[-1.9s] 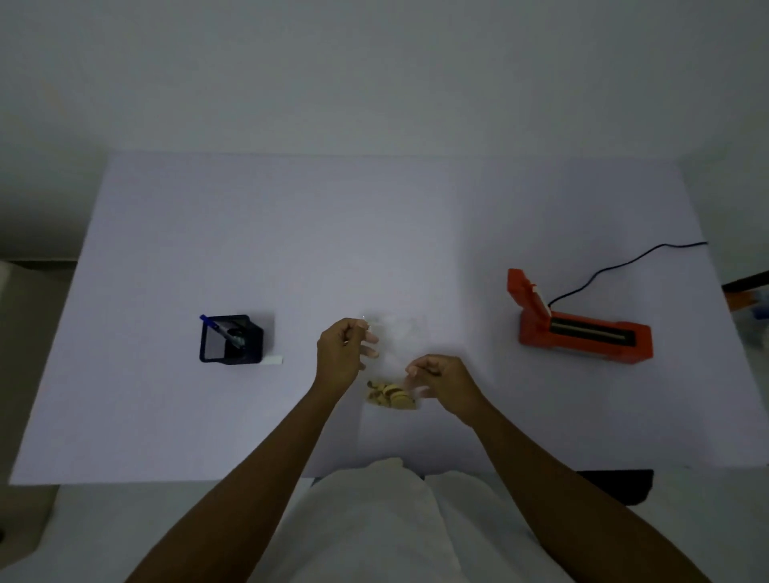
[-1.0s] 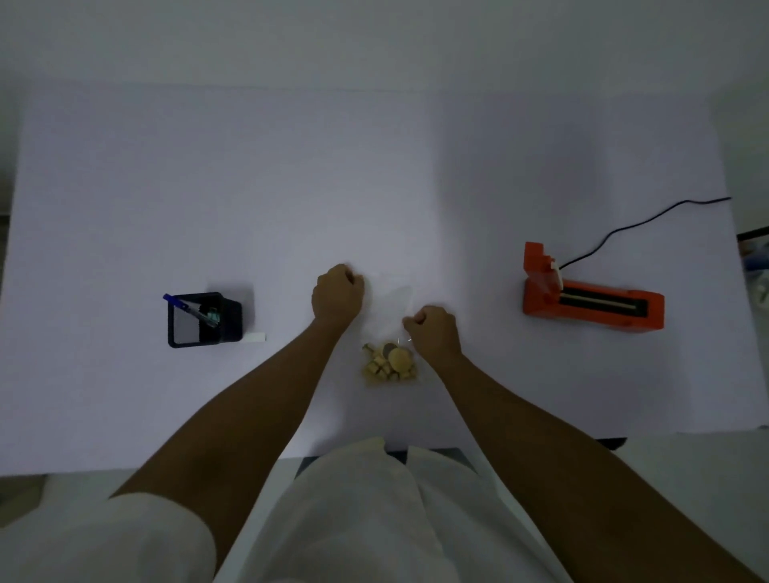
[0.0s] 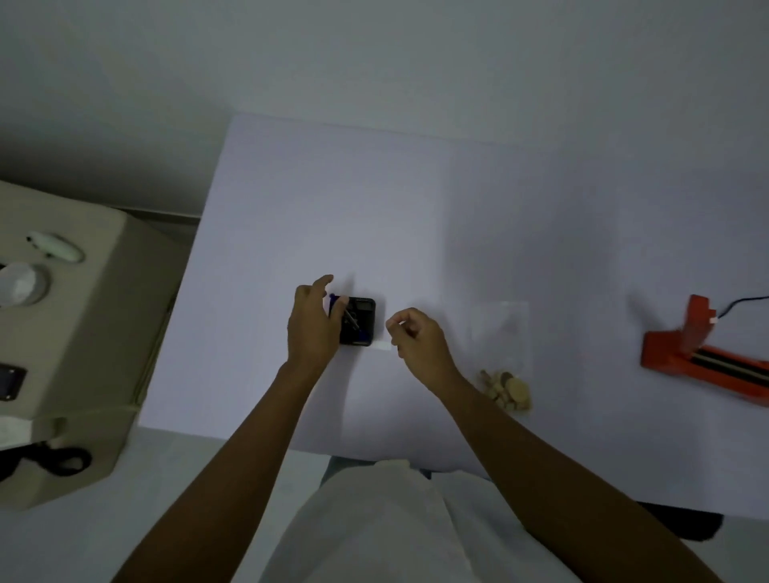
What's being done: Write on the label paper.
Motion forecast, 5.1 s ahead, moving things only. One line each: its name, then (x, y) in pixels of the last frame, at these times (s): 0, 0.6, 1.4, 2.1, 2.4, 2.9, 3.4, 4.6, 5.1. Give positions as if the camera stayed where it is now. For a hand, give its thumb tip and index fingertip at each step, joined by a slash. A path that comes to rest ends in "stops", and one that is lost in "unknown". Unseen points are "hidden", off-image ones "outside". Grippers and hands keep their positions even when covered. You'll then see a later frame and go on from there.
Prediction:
blue marker pen: (345, 313) (351, 285) (457, 314) (407, 336) (401, 331) (392, 318) (413, 328) (405, 354) (401, 347)
small blue pen cap: (332, 297) (316, 271) hidden hidden hidden (308, 344) stops
black mesh pen holder: (354, 321) (354, 321) (354, 321) (354, 321) (353, 320) (338, 298) (330, 290) stops
left hand: (340, 296)/(329, 276) (321, 268)/(325, 273) (297, 327)/(297, 335) (332, 354)/(304, 317) (351, 350)/(341, 295) (338, 322)/(328, 282) (341, 312)/(316, 260) (375, 347)/(368, 352) (377, 343)/(379, 341)
right hand: (392, 324)/(390, 328) (352, 298)/(337, 311) (431, 300)/(421, 307) (386, 323)/(387, 318) (380, 320)/(380, 316) (368, 305)/(369, 301) (391, 316)/(391, 312) (398, 355)/(396, 339) (392, 337)/(390, 337)

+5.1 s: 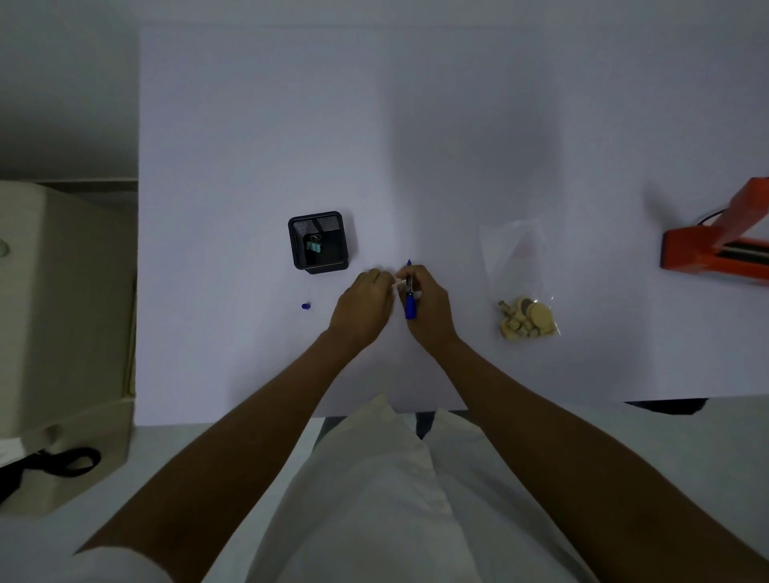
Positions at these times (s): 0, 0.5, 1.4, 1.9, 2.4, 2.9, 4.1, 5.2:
blue marker pen: (410, 291) (405, 291) (385, 288) (403, 281) (395, 274) (403, 270) (401, 270) (399, 277)
small white label: (398, 284) (393, 288) (377, 280) (381, 286) hidden hidden hidden hidden
left hand: (385, 292)/(387, 289) (384, 287)/(386, 294) (374, 275)/(378, 276) (366, 284)/(368, 287) (361, 281)/(368, 290) (366, 282)/(371, 286) stops
right hand: (402, 283)/(399, 283) (394, 288)/(394, 282) (383, 281)/(384, 273) (381, 260)/(392, 275) (373, 251)/(366, 278) (381, 259)/(387, 286) (386, 261)/(388, 284) (384, 264)/(387, 288)

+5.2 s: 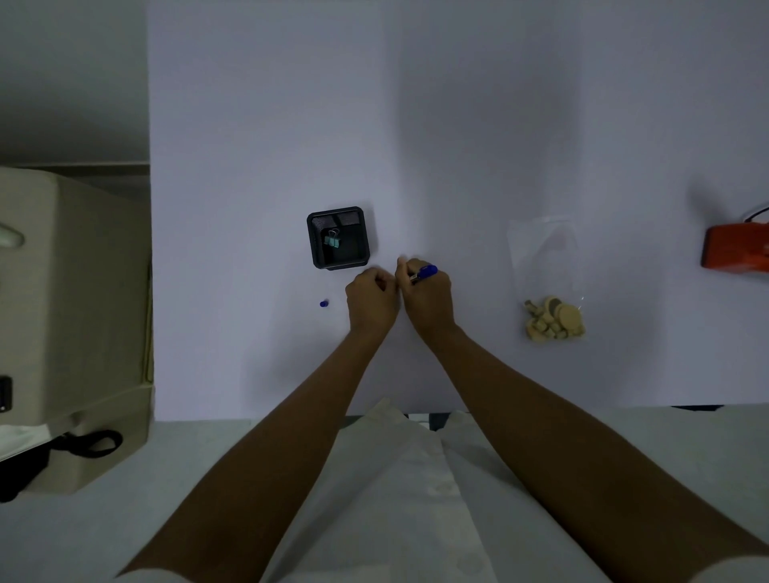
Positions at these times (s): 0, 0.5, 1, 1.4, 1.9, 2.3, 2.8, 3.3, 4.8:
blue marker pen: (421, 275) (427, 274) (423, 277) (432, 277) (455, 281) (454, 288) (444, 295) (410, 299) (427, 229)
small blue pen cap: (324, 303) (324, 303) (324, 303) (324, 303) (324, 303) (324, 303) hidden hidden (375, 248)
left hand: (387, 278)/(392, 285) (387, 280)/(391, 285) (386, 279)/(390, 284) (386, 281)/(390, 285) (389, 279)/(389, 281) (396, 282)/(384, 270) (378, 293)/(368, 287) (331, 301)/(329, 298) (360, 251)/(372, 244)
right hand: (405, 262)/(408, 287) (408, 261)/(413, 285) (405, 264)/(409, 287) (413, 264)/(419, 289) (433, 260)/(429, 287) (430, 270)/(425, 292) (409, 280)/(410, 299) (385, 286)/(372, 300) (400, 211)/(386, 246)

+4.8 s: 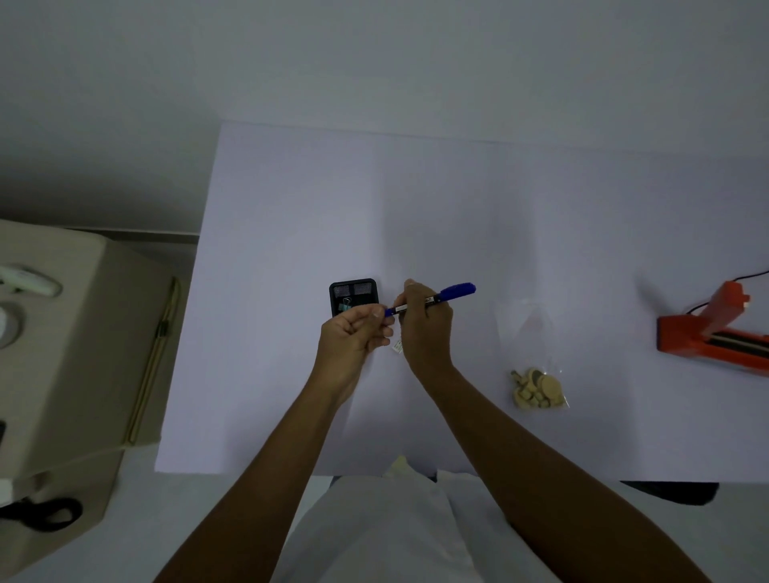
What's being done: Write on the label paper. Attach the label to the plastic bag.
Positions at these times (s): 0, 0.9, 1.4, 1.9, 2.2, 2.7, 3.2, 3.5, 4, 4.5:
blue marker pen: (431, 299) (351, 289) (344, 294) (343, 311) (359, 308) hidden hidden hidden hidden hidden
small blue pen cap: (388, 313) (315, 281) hidden hidden hidden hidden hidden hidden hidden hidden
small white label: (398, 346) (398, 346) (403, 337) (398, 346) (411, 314) (454, 285) (481, 287) (460, 287) (477, 299) (503, 287)
left hand: (377, 313)/(387, 309) (322, 276)/(327, 282) (311, 279)/(316, 287) (348, 306)/(344, 311) (368, 309)/(359, 300) (417, 292)/(421, 287) (428, 275)/(437, 289) (436, 274)/(443, 280) (450, 282)/(454, 286) (427, 291)/(430, 308)
right hand: (411, 284)/(399, 310) (377, 339)/(399, 310) (397, 351)/(405, 324) (402, 349)/(401, 355) (397, 314)/(397, 320) (420, 278)/(412, 277) (442, 267)/(450, 258) (455, 276)/(451, 265) (458, 278)/(453, 272) (510, 276)/(499, 280)

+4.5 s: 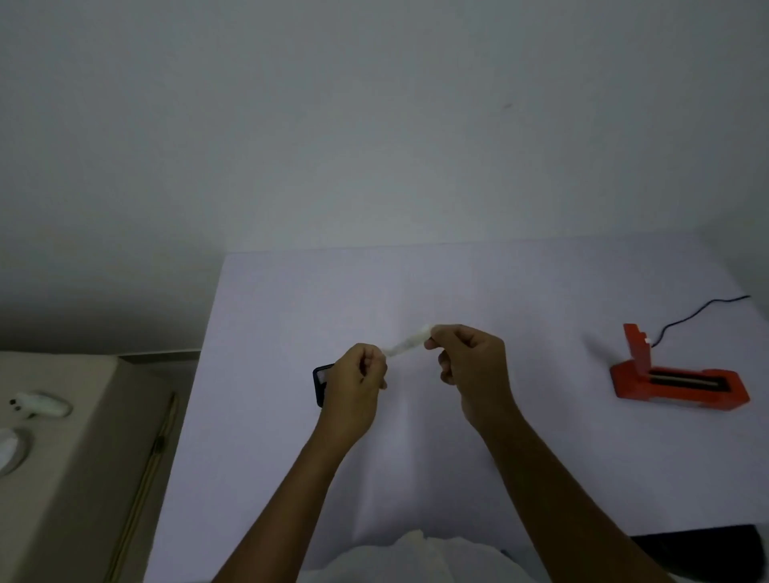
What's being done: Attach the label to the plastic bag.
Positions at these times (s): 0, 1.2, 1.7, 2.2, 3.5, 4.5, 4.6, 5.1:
clear plastic bag of wooden pieces: (504, 408) (504, 408) (504, 408) (504, 408) (506, 410) (487, 366) (482, 350) (477, 338)
small white label: (419, 337) (485, 406) (526, 413) (517, 409) (501, 414) (480, 368) (474, 350) (471, 334)
white label backing strip: (393, 351) hidden (414, 418) stops
left hand: (378, 353)/(383, 367) (483, 396)/(490, 407) (532, 407)/(536, 422) (514, 407)/(515, 416) (503, 406)/(494, 416) (467, 372)/(462, 376) (462, 358)/(456, 361) (466, 343)/(442, 337)
right hand: (436, 333)/(427, 337) (490, 401)/(485, 405) (542, 413)/(536, 409) (529, 405)/(530, 409) (506, 410)/(519, 409) (513, 382)/(516, 382) (509, 366)/(510, 364) (521, 348)/(520, 345)

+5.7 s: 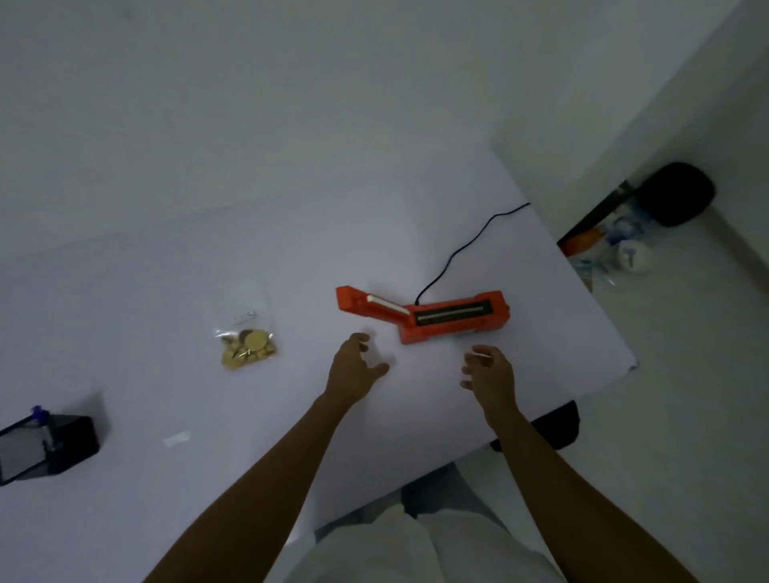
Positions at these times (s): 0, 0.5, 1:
orange heat sealing machine: (451, 316) (454, 307) (437, 247)
left hand: (392, 364)/(368, 338) (430, 329)/(412, 316) (423, 269)/(405, 252)
right hand: (469, 358)/(471, 351) (508, 318)/(496, 290) (483, 253)/(473, 236)

